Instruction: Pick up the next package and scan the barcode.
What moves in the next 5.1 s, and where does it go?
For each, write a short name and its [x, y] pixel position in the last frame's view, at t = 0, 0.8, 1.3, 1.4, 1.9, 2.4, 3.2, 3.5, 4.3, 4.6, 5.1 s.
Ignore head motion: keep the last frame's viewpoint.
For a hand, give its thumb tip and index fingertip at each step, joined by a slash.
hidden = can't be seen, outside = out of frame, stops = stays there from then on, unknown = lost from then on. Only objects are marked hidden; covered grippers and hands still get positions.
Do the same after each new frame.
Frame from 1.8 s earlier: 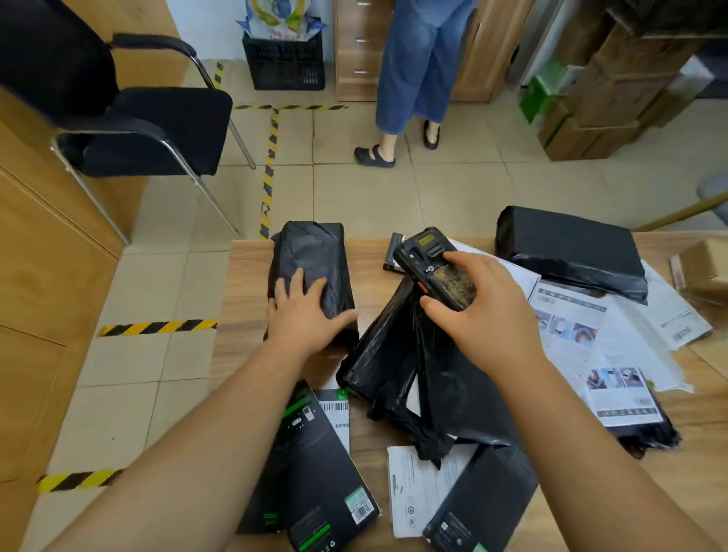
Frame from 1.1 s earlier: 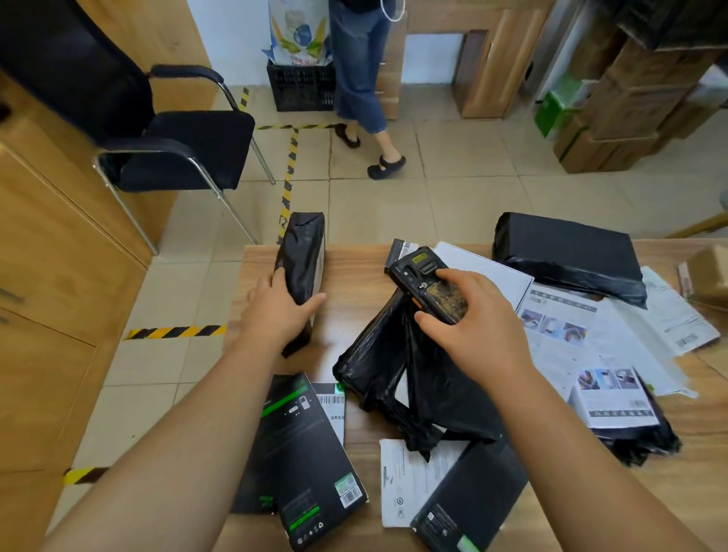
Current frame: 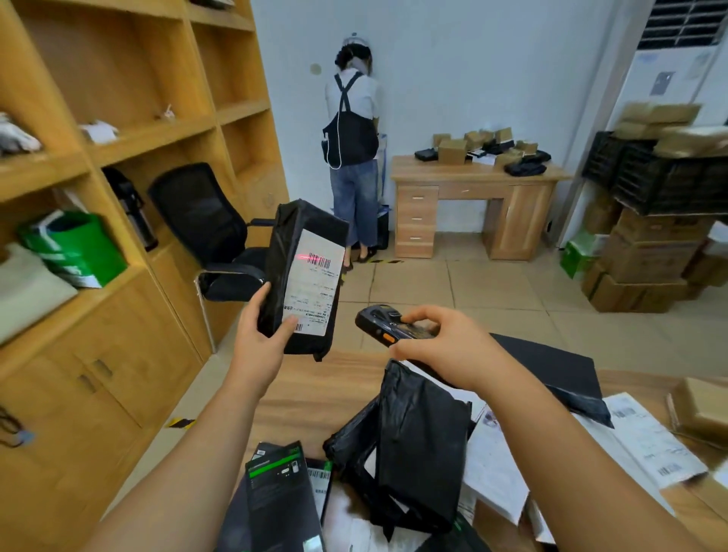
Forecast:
handheld barcode scanner: [392, 327] [350, 334] [334, 375] [351, 398] outside hidden hidden hidden hidden hidden hidden
long black plastic-wrapped package: [305, 278] [245, 283] [264, 332] [287, 341] [574, 489] hidden hidden hidden hidden hidden hidden
left hand: [295, 317]/[269, 281] [212, 310]/[200, 293] [243, 350]/[252, 344] [265, 363]/[277, 349] [562, 541]/[536, 461] unknown
right hand: [389, 351]/[396, 319] [342, 362]/[356, 326] [314, 402]/[343, 370] [330, 426]/[363, 390] outside unknown

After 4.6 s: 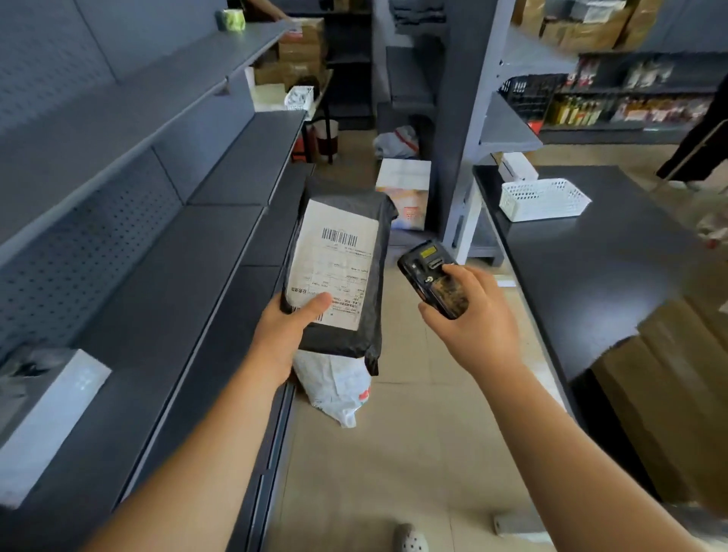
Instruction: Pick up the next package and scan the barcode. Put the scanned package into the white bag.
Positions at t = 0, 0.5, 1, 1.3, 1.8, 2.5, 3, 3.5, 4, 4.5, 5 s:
handheld barcode scanner: [435, 280] [359, 239] [347, 278] [354, 291] [356, 291] [352, 290] [334, 243] [268, 181] outside hidden hidden
long black plastic-wrapped package: [339, 270] [298, 236] [315, 288] [324, 313] [320, 336] [316, 342] [313, 338] [313, 338] hidden hidden hidden
left hand: [331, 297]/[319, 286] [296, 249]/[284, 249] [312, 292]/[305, 291] [324, 312]/[314, 316] [321, 335]/[313, 340] [312, 339]/[309, 342] [302, 263]/[299, 258] [229, 207]/[211, 200] unknown
right hand: [424, 306]/[444, 267] [355, 256]/[364, 233] [343, 287]/[351, 277] [351, 300]/[357, 288] [354, 299]/[359, 287] [349, 298]/[354, 285] [331, 256]/[337, 240] [274, 202]/[267, 175] outside unknown

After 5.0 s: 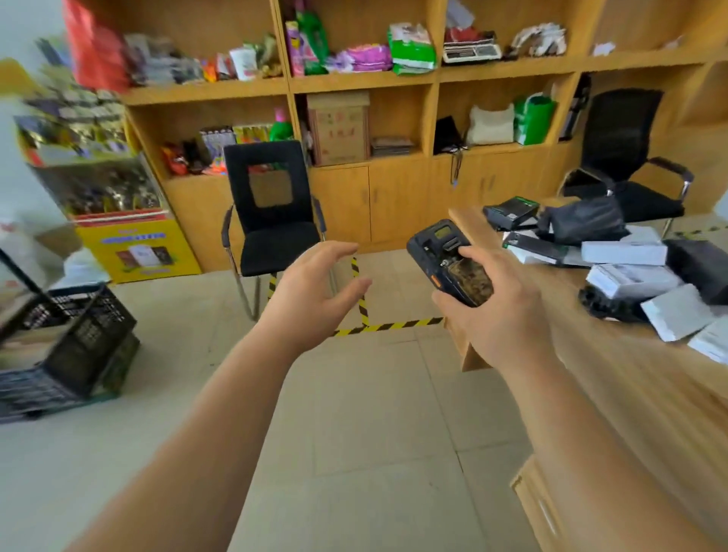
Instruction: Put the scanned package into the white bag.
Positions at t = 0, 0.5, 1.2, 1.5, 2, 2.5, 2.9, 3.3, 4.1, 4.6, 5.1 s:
handheld barcode scanner: [452, 264] [460, 184] [572, 183] [557, 188] [549, 195] [552, 194] [552, 199] [563, 159] [561, 134] [564, 129] [578, 113]
flat black box with green trim: [514, 211] [514, 211] [514, 211] [514, 211] [517, 206] [523, 199] [524, 201] [544, 154] [571, 109] [563, 104] [547, 111]
left hand: [369, 273]/[359, 238] [408, 181]/[409, 167] [515, 171]/[518, 164] [515, 183]/[516, 177] [518, 219]/[518, 207] [510, 198]/[515, 191] [519, 197]/[523, 193] [530, 157]/[531, 150] [553, 120]/[553, 111] [546, 113]/[545, 105] [540, 106]/[540, 113]
right hand: [436, 294]/[459, 250] [448, 200]/[468, 178] [557, 192]/[581, 179] [546, 195]/[565, 186] [538, 198]/[558, 193] [540, 198]/[560, 192] [542, 203]/[561, 197] [552, 165]/[571, 156] [549, 139]/[568, 131] [555, 134]/[571, 126] [565, 122]/[584, 109]

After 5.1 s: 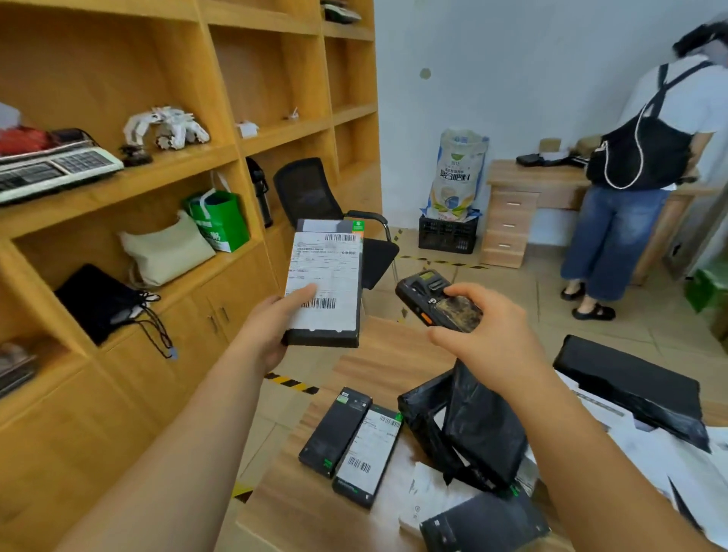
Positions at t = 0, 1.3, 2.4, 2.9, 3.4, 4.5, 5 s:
flat black box with green trim: [325, 282] outside hidden hidden hidden hidden hidden
left hand: [318, 289]/[315, 291] outside unknown

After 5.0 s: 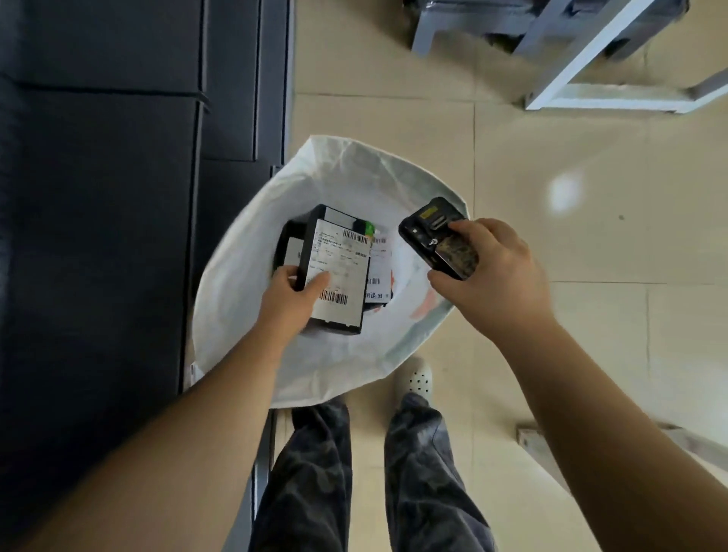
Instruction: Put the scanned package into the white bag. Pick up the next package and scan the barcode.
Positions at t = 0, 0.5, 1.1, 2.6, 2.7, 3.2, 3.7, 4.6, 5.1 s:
handheld barcode scanner: [440, 239] [474, 245] [455, 250] hidden hidden hidden hidden hidden hidden
flat black box with green trim: [336, 270] [365, 257] [375, 276] hidden hidden hidden hidden hidden hidden
left hand: [325, 271]/[306, 269] [362, 266]/[345, 265] [359, 276]/[359, 282] unknown
right hand: [434, 272]/[451, 225] [466, 278]/[484, 229] [450, 284]/[464, 234] unknown

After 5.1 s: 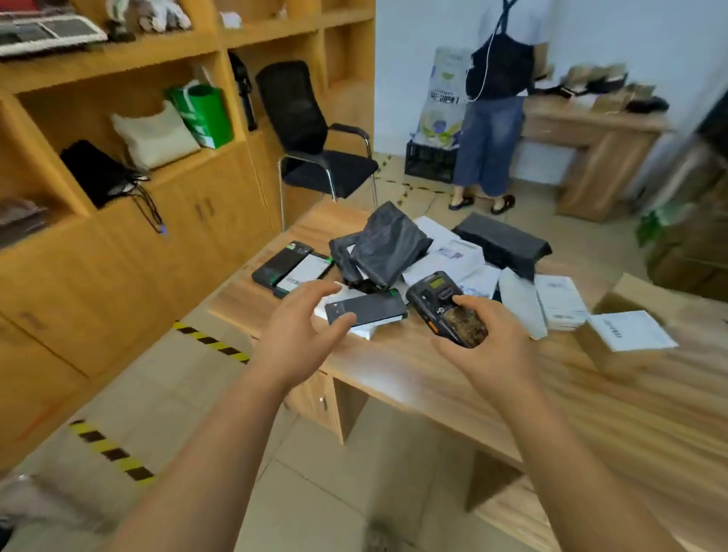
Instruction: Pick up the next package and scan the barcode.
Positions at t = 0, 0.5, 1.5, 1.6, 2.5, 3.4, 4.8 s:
handheld barcode scanner: [447, 310] [436, 249] [448, 239] [450, 237] [441, 218] [460, 157] [403, 143]
black plastic mailer package: [389, 244] [389, 244] [397, 226] [398, 218] [380, 198] [402, 88] [352, 130]
left hand: [351, 313]/[343, 287] [373, 257]/[368, 241] [395, 242]/[388, 222] [388, 229]/[387, 212] [366, 206]/[363, 189] [389, 122]/[375, 94] [343, 140]/[343, 134]
right hand: [434, 336]/[452, 297] [425, 265]/[443, 242] [438, 252]/[455, 234] [440, 250]/[456, 231] [432, 232]/[447, 211] [454, 174]/[463, 149] [389, 159]/[411, 136]

